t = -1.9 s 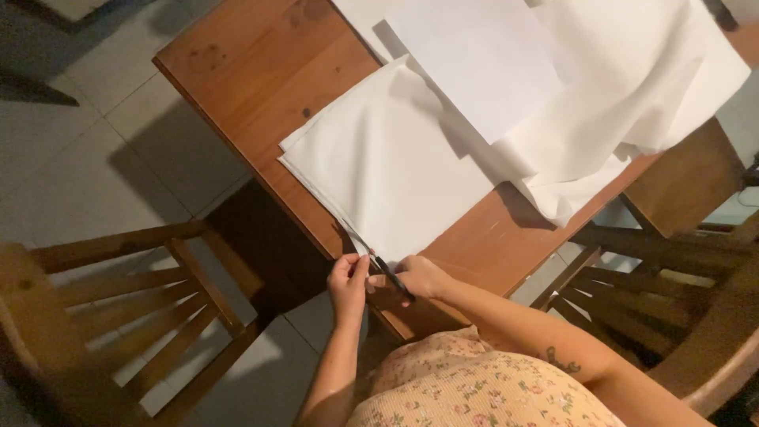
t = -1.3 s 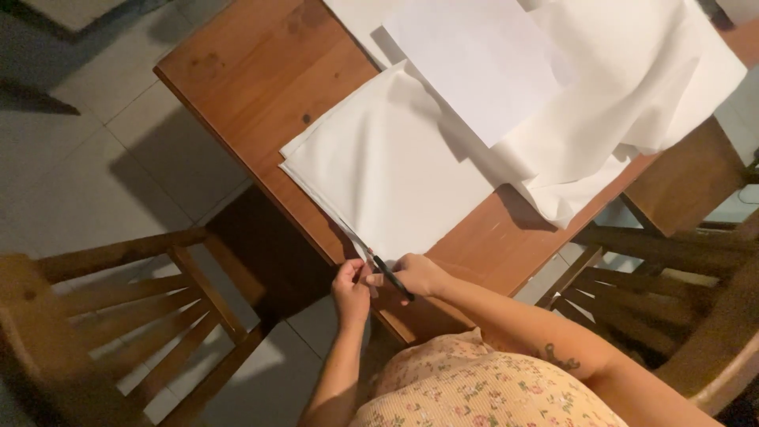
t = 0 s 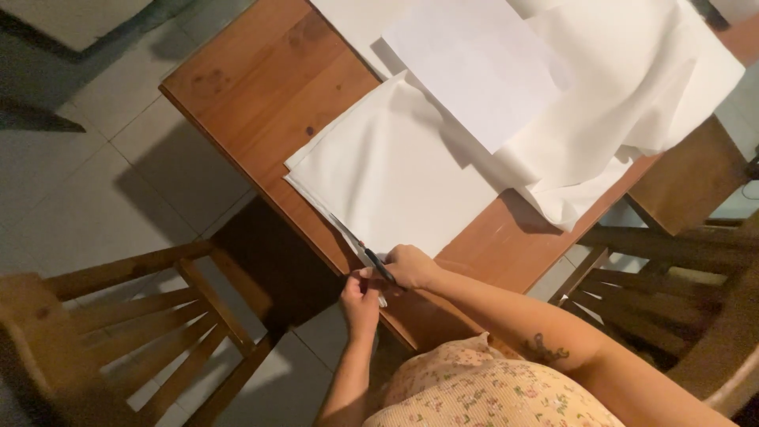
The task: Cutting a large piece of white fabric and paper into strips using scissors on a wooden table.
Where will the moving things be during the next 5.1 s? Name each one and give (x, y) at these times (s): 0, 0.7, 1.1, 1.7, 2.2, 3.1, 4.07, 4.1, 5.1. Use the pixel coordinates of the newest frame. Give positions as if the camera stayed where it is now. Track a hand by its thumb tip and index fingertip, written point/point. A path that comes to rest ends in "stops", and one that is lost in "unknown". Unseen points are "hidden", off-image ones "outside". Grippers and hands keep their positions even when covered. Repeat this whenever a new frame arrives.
black and red scissors: (365, 250) (359, 240) (352, 234) (339, 221) (331, 215) (317, 202) (310, 188) (310, 188) (569, 283)
thin white fabric strip: (375, 289) (380, 291) (378, 286) (372, 269) (369, 265) (366, 261) (362, 254) (362, 254) (530, 308)
left hand: (372, 270)/(376, 277) (376, 280)/(376, 275) (377, 277)/(376, 278) (376, 272)/(377, 279) (375, 274)/(377, 279) (377, 273)/(378, 282) (380, 275)/(381, 285) (381, 276)/(382, 285) (507, 307)/(516, 301)
right hand: (370, 275)/(385, 287) (347, 264)/(377, 277) (342, 254)/(372, 266) (334, 242)/(359, 252) (334, 235)/(352, 252) (305, 222)/(343, 235) (299, 211)/(339, 217) (299, 211)/(339, 217) (548, 310)/(553, 298)

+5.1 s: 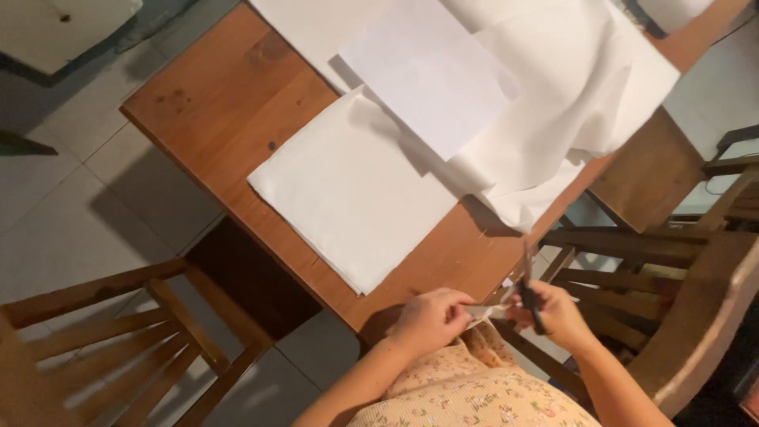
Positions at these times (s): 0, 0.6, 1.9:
black and red scissors: (527, 285) (602, 133) (459, 89)
long white fabric piece: (406, 178) (403, 176) (474, 188)
left hand: (464, 311)/(474, 305) (331, 243)/(327, 257) (305, 237)/(289, 239)
right hand: (508, 312)/(513, 300) (582, 152)/(599, 157) (472, 113)/(479, 94)

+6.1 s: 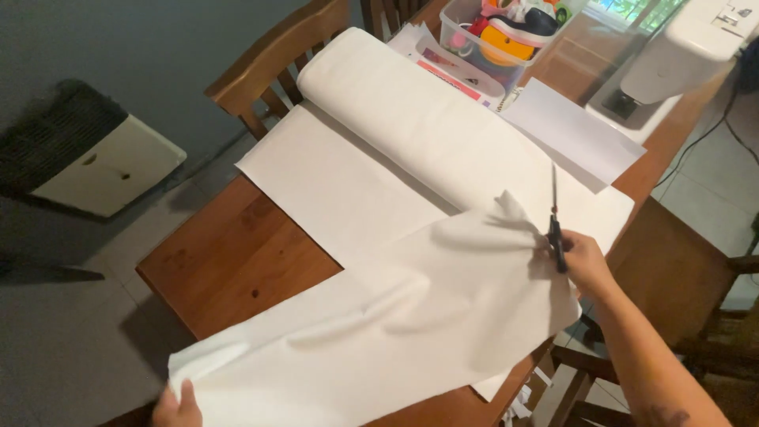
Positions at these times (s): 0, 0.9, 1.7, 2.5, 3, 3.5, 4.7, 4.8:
black and red scissors: (554, 219) (531, 347) (502, 374) (478, 257) (463, 179) (385, 112) (386, 59) (390, 54)
long white fabric piece: (385, 332) (380, 237) (368, 255) (307, 334) (298, 309) (281, 274) (310, 327) (310, 327)
bolt of white fabric: (457, 136) (457, 136) (436, 155) (385, 220) (374, 233) stops
stack of colorful printed papers: (453, 71) (453, 71) (453, 71) (453, 71) (453, 71) (361, 128) (373, 108) (377, 105)
left hand: (186, 378)/(178, 381) (241, 192)/(242, 198) (274, 203)/(265, 218) (202, 281)/(189, 289) (293, 293)/(268, 280) (290, 302)/(269, 286) (290, 296)/(270, 278) (290, 296)/(271, 278)
right hand: (542, 249)/(538, 242) (518, 338)/(536, 339) (479, 387)/(489, 382) unknown

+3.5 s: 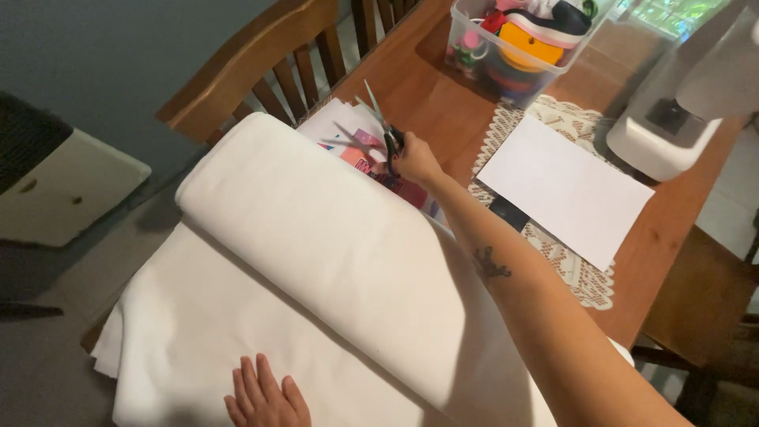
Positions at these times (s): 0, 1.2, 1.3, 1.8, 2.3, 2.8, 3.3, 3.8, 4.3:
black and red scissors: (387, 128) (382, 63) (387, 57) (446, 32) (322, 341) (366, 252) (504, 65) (484, 150) (503, 420)
long white fabric piece: (273, 350) (315, 420) (315, 420) (315, 420) (315, 420) (315, 420) (315, 420) (315, 420) outside
bolt of white fabric: (374, 279) (374, 279) (374, 279) (374, 279) (386, 263) (405, 239) (469, 153) (473, 183) (473, 183)
stack of colorful printed papers: (362, 152) (376, 125) (381, 122) (427, 115) (407, 137) stops
left hand: (285, 377)/(258, 357) (285, 366)/(259, 344) (285, 366)/(259, 344) (287, 366)/(262, 343) (284, 364)/(260, 341) (285, 366)/(262, 342) (288, 365)/(261, 343) (289, 364)/(260, 342) (237, 370)/(218, 355)
right hand: (377, 170)/(399, 146) (408, 80)/(406, 69) (413, 72)/(415, 64) (456, 58)/(472, 30) (347, 319)/(346, 295) (403, 283)/(404, 226) (512, 104)/(521, 101) (473, 180)/(492, 153) outside/(525, 413)

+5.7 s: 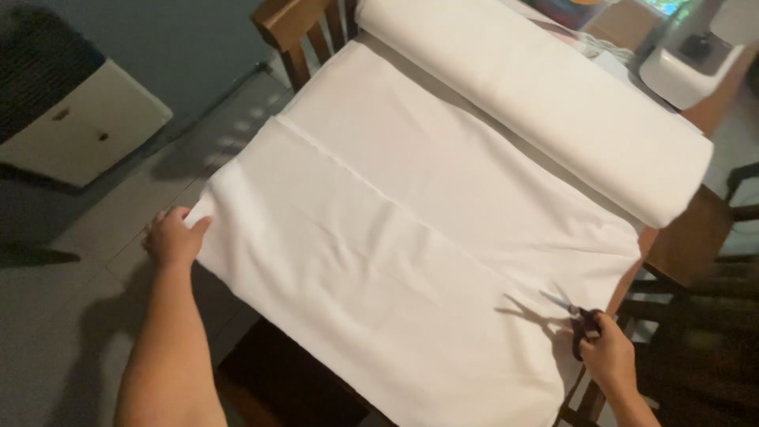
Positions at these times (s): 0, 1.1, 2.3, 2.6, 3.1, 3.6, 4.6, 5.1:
black and red scissors: (576, 313) (626, 133) (620, 135) stops
long white fabric piece: (368, 291) (377, 267) (381, 301) (377, 298) (379, 293) (381, 301) (390, 299) (362, 280)
left hand: (206, 219)/(188, 212) (403, 321)/(395, 281) (216, 216)/(201, 202) (241, 169)/(227, 154) (267, 135)/(263, 121) (267, 124)/(266, 125) (282, 132)/(302, 119) (215, 155)/(217, 150)
right hand: (584, 340)/(584, 319) (625, 166)/(623, 156) (551, 325)/(560, 317) (552, 333)/(560, 333) (554, 345)/(563, 341) (567, 342)/(572, 350) (574, 359)/(577, 350) outside

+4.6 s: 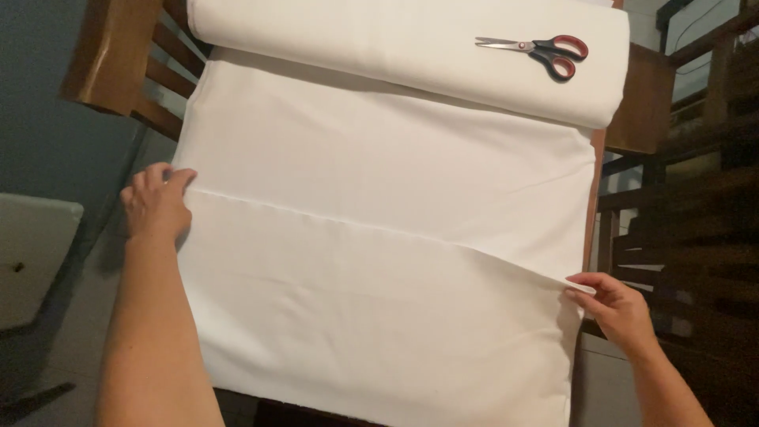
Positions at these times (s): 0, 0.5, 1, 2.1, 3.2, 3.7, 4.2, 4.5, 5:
long white fabric piece: (374, 314) (349, 302) (349, 309) (360, 306) (332, 286) (341, 291) (348, 304) stops
left hand: (178, 201)/(193, 175) (123, 254)/(124, 247) (138, 197)/(128, 193) (151, 311)/(148, 312) unknown
right hand: (570, 293)/(569, 282) (628, 416)/(615, 411) (602, 290)/(599, 286) (556, 360)/(560, 376) (539, 392)/(567, 384) (536, 401)/(544, 406) (524, 382)/(543, 359) (446, 321)/(448, 279) (459, 298)/(462, 255)

